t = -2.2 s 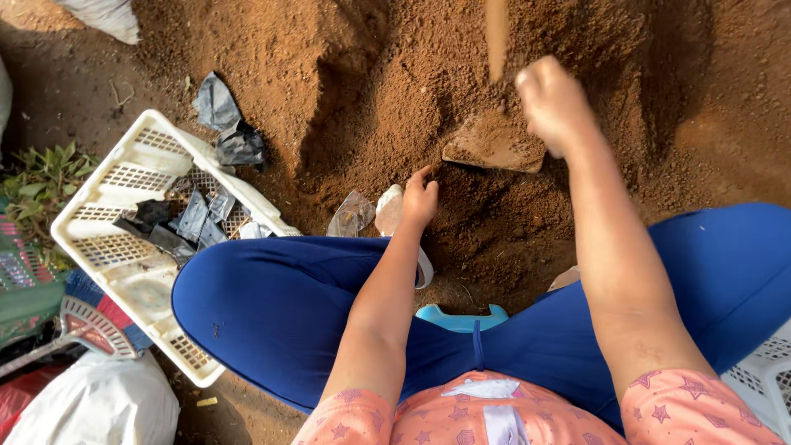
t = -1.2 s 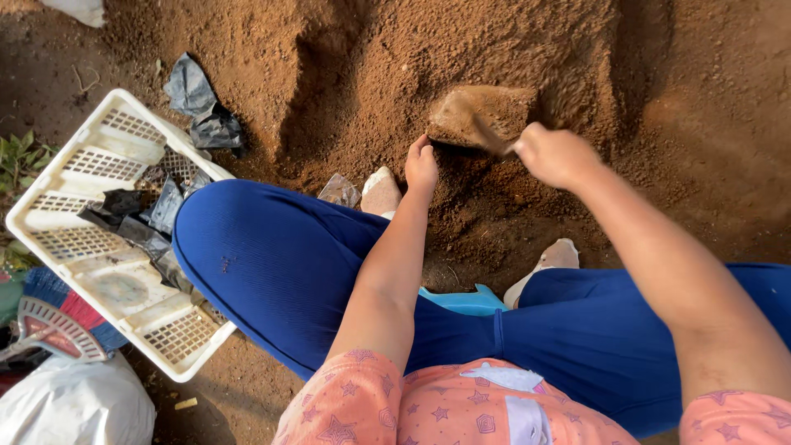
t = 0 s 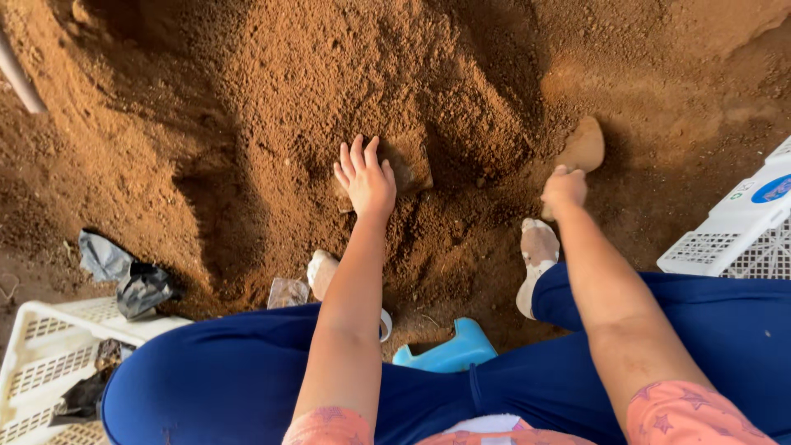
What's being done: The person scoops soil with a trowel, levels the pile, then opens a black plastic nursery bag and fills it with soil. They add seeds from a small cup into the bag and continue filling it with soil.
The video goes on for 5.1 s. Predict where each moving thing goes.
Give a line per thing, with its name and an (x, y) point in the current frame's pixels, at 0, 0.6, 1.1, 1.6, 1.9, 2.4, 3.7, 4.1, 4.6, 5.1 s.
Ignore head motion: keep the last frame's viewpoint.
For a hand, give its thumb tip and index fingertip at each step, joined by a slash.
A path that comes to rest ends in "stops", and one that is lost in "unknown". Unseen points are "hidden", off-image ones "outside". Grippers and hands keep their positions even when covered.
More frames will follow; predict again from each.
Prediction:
hand trowel: (577, 158) (476, 77) (605, 14) (502, 99) outside (679, 14) outside (601, 113) (466, 125) outside
left hand: (385, 160)/(373, 136) (387, 167)/(374, 143) (382, 170)/(370, 145) (379, 174)/(368, 150) (379, 174)/(367, 148) (377, 176)/(365, 151) (389, 172)/(373, 143) stops
right hand: (561, 154)/(567, 169) (465, 89)/(463, 101) (575, 44)/(591, 46) (478, 116)/(480, 121) (426, 36)/(435, 34) (635, 48)/(649, 48) outside (573, 124)/(584, 131) (453, 136)/(453, 141) (366, 16)/(381, 7)

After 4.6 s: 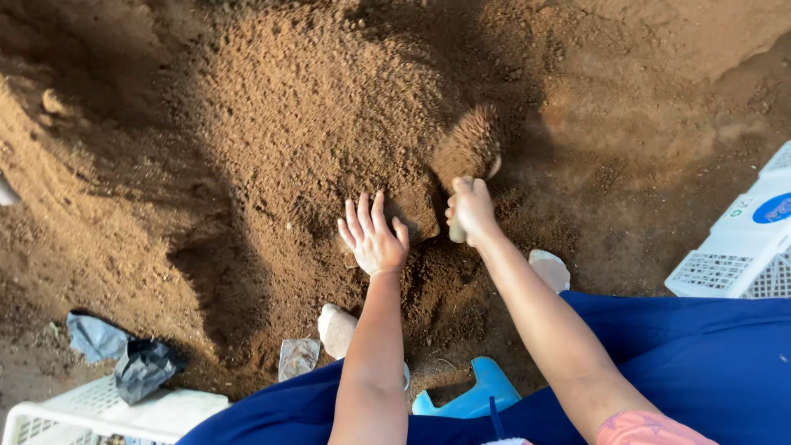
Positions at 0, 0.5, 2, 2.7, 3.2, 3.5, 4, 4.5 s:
hand trowel: (470, 167) (385, 5) (371, 230) (264, 375) (270, 301) (237, 251) (249, 402) (269, 224)
left hand: (394, 217)/(377, 192) (391, 220)/(373, 194) (273, 305)/(268, 296) (263, 411)/(263, 389) (265, 388)/(266, 372) (297, 366)/(282, 371) (310, 378)/(292, 384) (295, 355)/(283, 386)
right hand: (457, 179)/(457, 182) (368, 84)/(382, 71) (406, 236)/(408, 220) (278, 367)/(281, 343) (287, 298)/(304, 285) (273, 267)/(286, 251) (258, 393)/(264, 370) (290, 231)/(306, 235)

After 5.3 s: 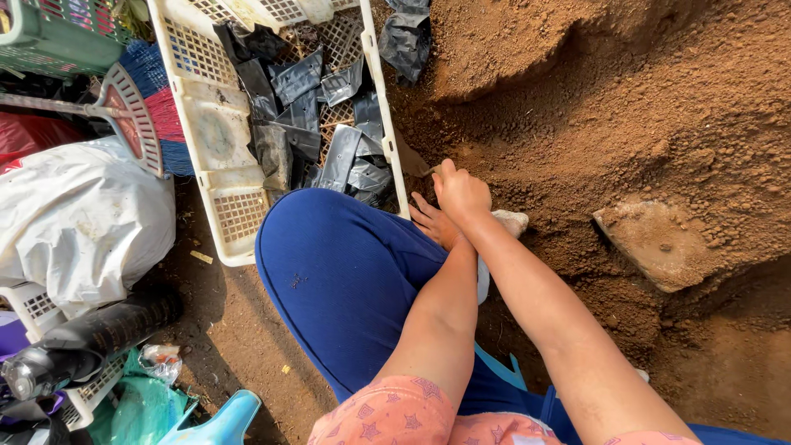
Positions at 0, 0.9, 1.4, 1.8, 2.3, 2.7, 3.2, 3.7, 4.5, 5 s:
hand trowel: (418, 163) (742, 99) (476, 174) (565, 164) outside (732, 265) (633, 272) (761, 260) (734, 322) (734, 322)
black plastic nursery bag: hidden hidden hidden hidden (616, 124) (616, 124) (621, 120) (600, 113) (587, 155) (556, 142)
left hand: (432, 190)/(404, 184) (461, 187)/(410, 190) (447, 202)/(429, 184) (476, 197)/(471, 192) (474, 173)/(467, 178) (529, 163)/(517, 163) (629, 134)/(631, 114) (623, 119)/(609, 100) (586, 158)/(577, 141) (573, 162)/(556, 133)
right hand: (426, 167)/(443, 163) (742, 126)/(722, 146) (502, 192)/(514, 199) (577, 189)/(599, 196) outside (785, 336)/(789, 335) (676, 319)/(686, 313) outside (685, 234)/(688, 231) (677, 232)/(681, 234)

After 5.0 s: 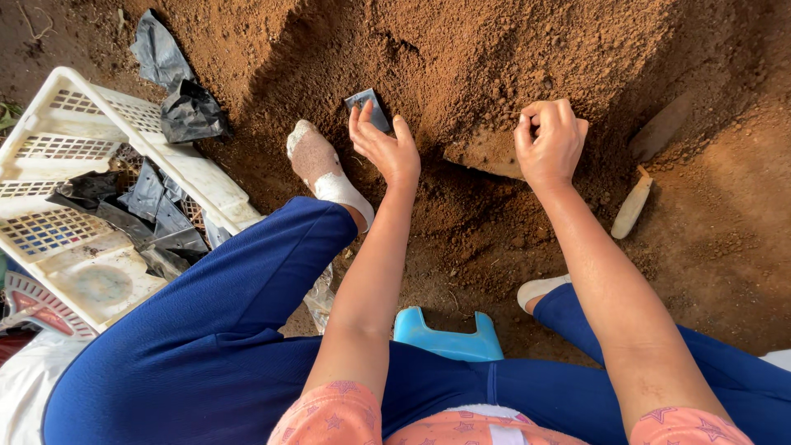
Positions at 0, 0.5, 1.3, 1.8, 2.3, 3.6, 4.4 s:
left hand: (397, 114)/(365, 100) outside (363, 4)/(363, 0) (443, 45)/(446, 28) (344, 45)/(347, 33) (325, 70)/(345, 68) (362, 25)/outside
right hand: (523, 118)/(526, 118) (513, 117)/(518, 113) (483, 89)/(488, 85) (453, 39)/(460, 38) (414, 45)/(414, 37) (369, 57)/(373, 58) (506, 21)/(498, 9)

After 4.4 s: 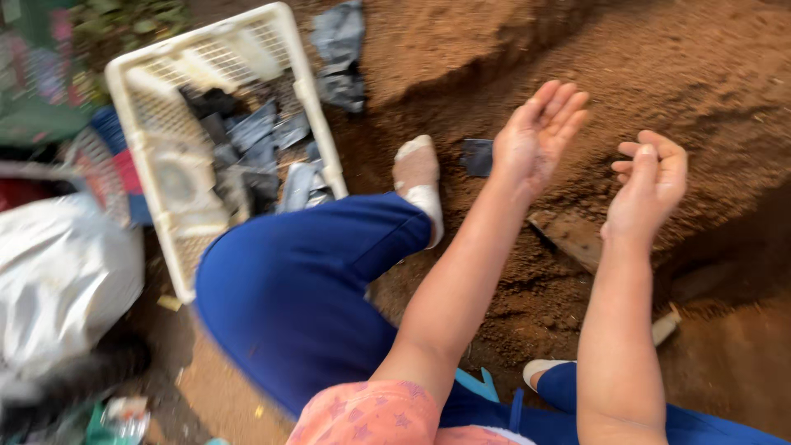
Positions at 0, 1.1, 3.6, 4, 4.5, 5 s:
left hand: (533, 98)/(557, 84) (192, 177)/(188, 160) (223, 418)/(197, 423) (206, 411)/(200, 394) outside/(56, 420) (64, 327)/(91, 317)
right hand: (647, 149)/(644, 138) (176, 174)/(147, 203) unknown

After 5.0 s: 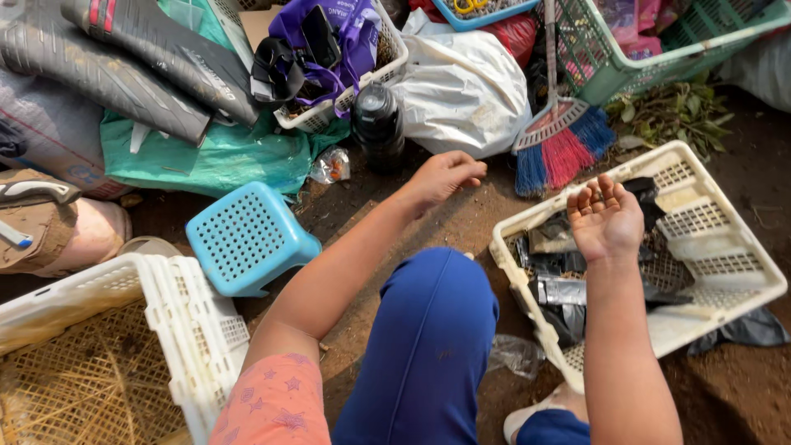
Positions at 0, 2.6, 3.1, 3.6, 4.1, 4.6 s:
small white paper cup: hidden hidden hidden outside (609, 57) (756, 155)
right hand: (619, 186)/(603, 179) (447, 42)/(450, 38) (449, 42)/(453, 41) (489, 35)/(483, 39) outside/(648, 7) outside

